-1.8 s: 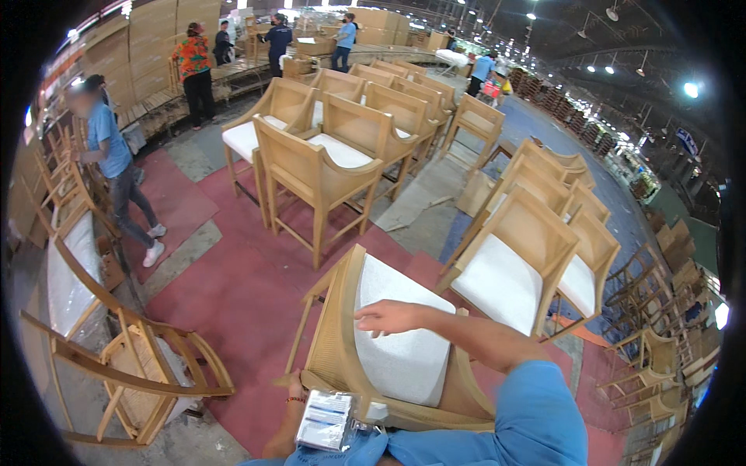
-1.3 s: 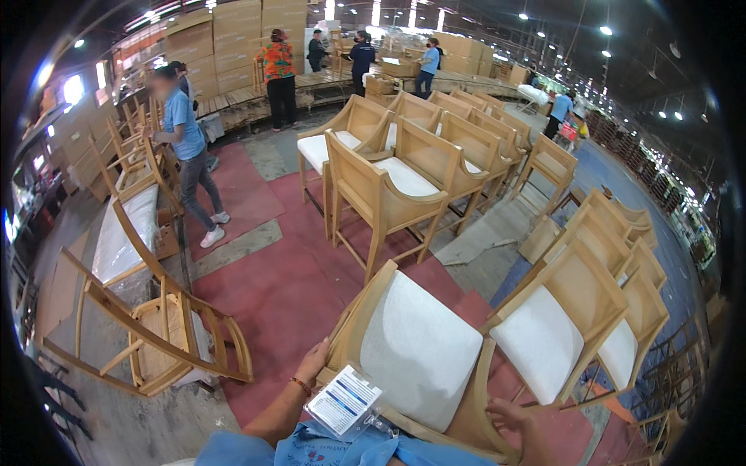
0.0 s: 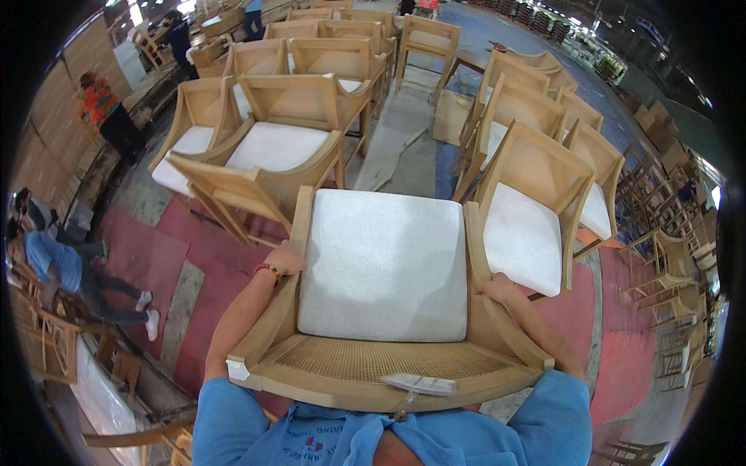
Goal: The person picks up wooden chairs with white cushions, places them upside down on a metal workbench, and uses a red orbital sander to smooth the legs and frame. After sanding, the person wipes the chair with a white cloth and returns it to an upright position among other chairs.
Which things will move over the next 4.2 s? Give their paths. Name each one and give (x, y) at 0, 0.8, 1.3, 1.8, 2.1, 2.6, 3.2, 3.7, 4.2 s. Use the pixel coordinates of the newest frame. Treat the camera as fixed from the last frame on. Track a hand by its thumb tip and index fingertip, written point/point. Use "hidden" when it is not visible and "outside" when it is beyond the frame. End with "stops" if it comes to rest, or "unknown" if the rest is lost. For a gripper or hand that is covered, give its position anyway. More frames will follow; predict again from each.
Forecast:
wooden chair with white cushion: (385, 285) (412, 153) (429, 104) (427, 74) (429, 65) (428, 56) stops
left hand: (305, 267)/(286, 248) (343, 137)/(334, 134) (381, 92)/(369, 92) (390, 68)/(381, 66) (397, 58)/(389, 58) (398, 50)/(391, 51) (393, 53)/(387, 52) (395, 51)/(388, 49) (404, 24)/(401, 21)
right hand: (476, 290)/(484, 288) (475, 166)/(483, 176) (482, 127)/(488, 137) (474, 89)/(483, 97) (473, 79)/(478, 85) (466, 68)/(469, 72) (455, 67)/(459, 72) (452, 69)/(459, 74) (452, 36)/(456, 29)

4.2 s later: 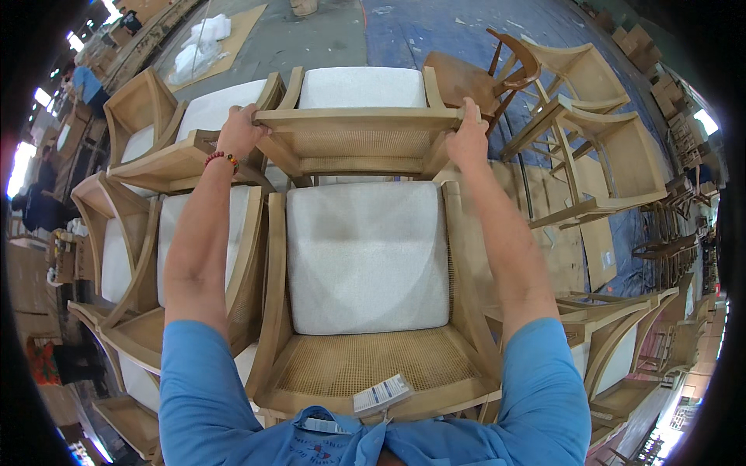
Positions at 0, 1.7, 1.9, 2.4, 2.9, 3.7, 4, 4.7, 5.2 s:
wooden chair with white cushion: (368, 285) (370, 342) (371, 364) (369, 353) (381, 423) hidden hidden hidden hidden
wooden chair with white cushion: (361, 116) (364, 172) (364, 172) (364, 172) (364, 172) hidden hidden hidden hidden
left hand: (266, 129)/(256, 112) (260, 358)/(253, 351) (255, 349)/(252, 345) (246, 331)/(243, 316) (406, 442)/(412, 432) unknown
right hand: (455, 133)/(468, 98) (483, 360)/(488, 340) (494, 349)/(501, 329) outside outside outside outside outside outside

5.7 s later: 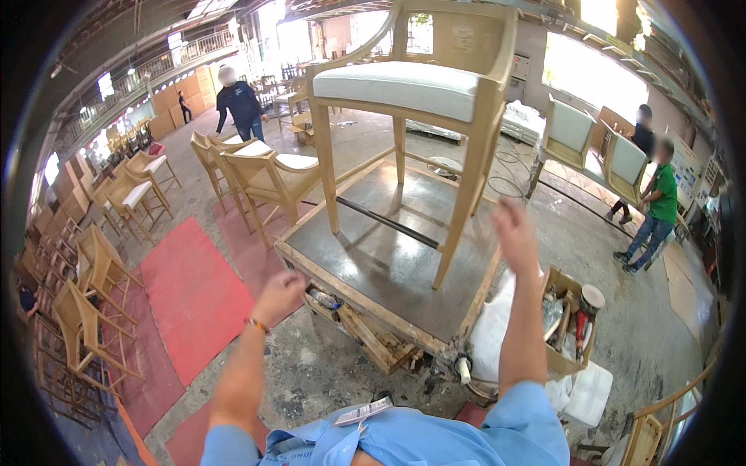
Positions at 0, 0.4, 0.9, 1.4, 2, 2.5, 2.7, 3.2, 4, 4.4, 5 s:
wooden chair with white cushion: (408, 99) (424, 111) (453, 113) (436, 116) (421, 135) (380, 196) (388, 238) (526, 401) (575, 453) outside outside
left hand: (303, 286)/(304, 285) (308, 84)/(302, 82) (342, 64)/(341, 61) (324, 68)/(322, 64) (255, 163)/(265, 144) (270, 302)/(268, 228) (266, 354)/(287, 288) (313, 156)/(354, 159) (323, 90)/(363, 67) unknown
right hand: (493, 215)/(500, 203) (505, 78)/(535, 75) (553, 103)/(568, 103) unknown

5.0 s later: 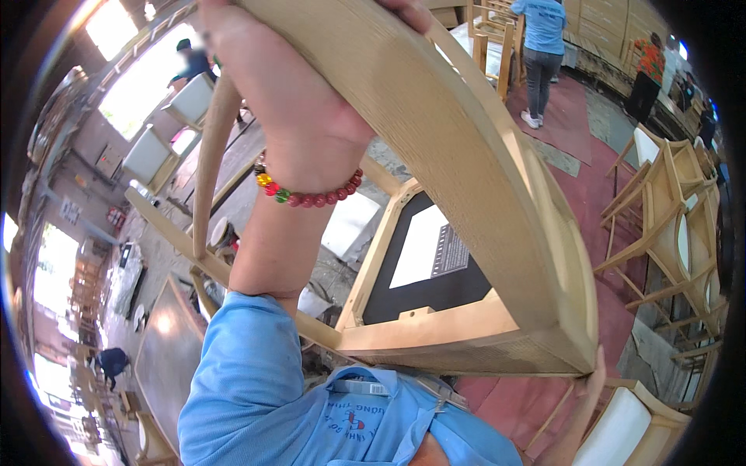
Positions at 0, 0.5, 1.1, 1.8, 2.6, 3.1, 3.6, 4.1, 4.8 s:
wooden chair with white cushion: (437, 250) (370, 195) (337, 209) (335, 208) (346, 203) (346, 203) (346, 203) (235, 208) (231, 205)
red orbital sander: hidden (230, 215) (230, 215) (230, 215) (220, 239) (210, 173) (309, 140) (195, 178) (188, 189)
left hand: outside (309, 46)/(347, 54) (280, 209)/(294, 220) (266, 240)/(273, 247) (252, 251)/(251, 255) (249, 242)/(264, 224) (302, 247)/(289, 220) (277, 201)/(265, 189) (278, 208)/(264, 187)
right hand: (602, 345)/(588, 338) (438, 306)/(431, 312) (413, 164)/(419, 155) (398, 146)/(398, 139) (392, 265)/(390, 263) (277, 192)/(271, 167) (335, 136)/(348, 124) (223, 185)/(238, 151) (216, 190)/(238, 155)

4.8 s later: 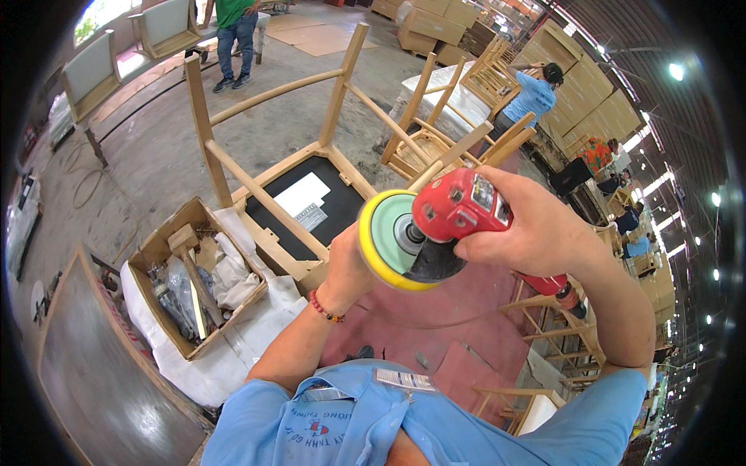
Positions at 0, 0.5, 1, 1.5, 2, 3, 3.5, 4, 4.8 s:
wooden chair with white cushion: (303, 207) (305, 210) (343, 192) (373, 176) (366, 169) (350, 145) (343, 142) (339, 148) (314, 176)
red orbital sander: (455, 221) (459, 217) (580, 152) (515, 121) (521, 116) (403, 14) (391, 10) (384, 8) (235, 17)
left hand: (403, 243)/(396, 213) (404, 246)/(387, 228) (403, 241)/(389, 239) (398, 244)/(381, 255) (397, 257)/(384, 257) (429, 240)/(401, 254) (415, 240)/(394, 248) (400, 283)/(400, 251) (408, 236)/(404, 238)
right hand: (473, 238)/(463, 188) (483, 237)/(478, 184) (579, 147)/(579, 140) (521, 123)/(518, 113) (521, 118)/(520, 111) (401, 10)/(405, 12) (386, 7)/(393, 8) (378, 5)/(386, 7) (235, 9)/(240, 9)

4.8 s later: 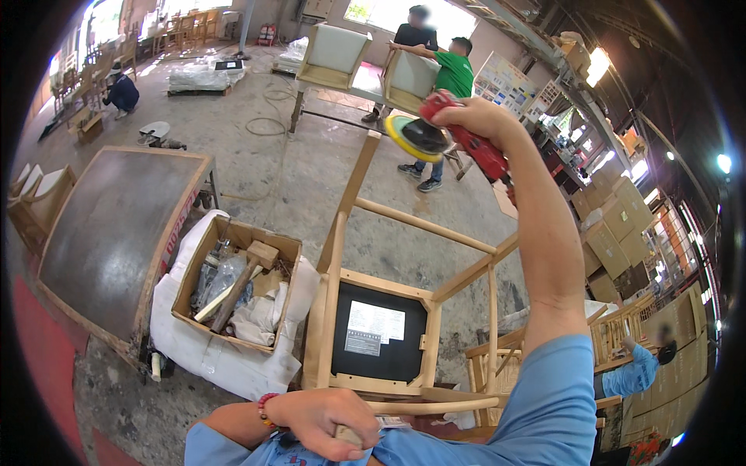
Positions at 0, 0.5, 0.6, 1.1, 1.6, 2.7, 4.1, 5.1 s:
red orbital sander: (443, 128) (435, 118) (429, 114) (529, 164) hidden (206, 327) (259, 289) (259, 289)
small white roll: (156, 367) (156, 367) (156, 367) (156, 367) (156, 367) (156, 367) (161, 361) outside
left hand: (362, 458)/(362, 454) (362, 459)/(369, 453) (362, 462)/(370, 454) (360, 458)/(366, 452) (354, 454)/(354, 443) (219, 377)/(210, 336) (167, 367)/(156, 366) outside/(314, 437)
right hand: (440, 122)/(449, 124) (424, 117)/(442, 117) (420, 111)/(436, 114) (524, 159)/(534, 155) unknown

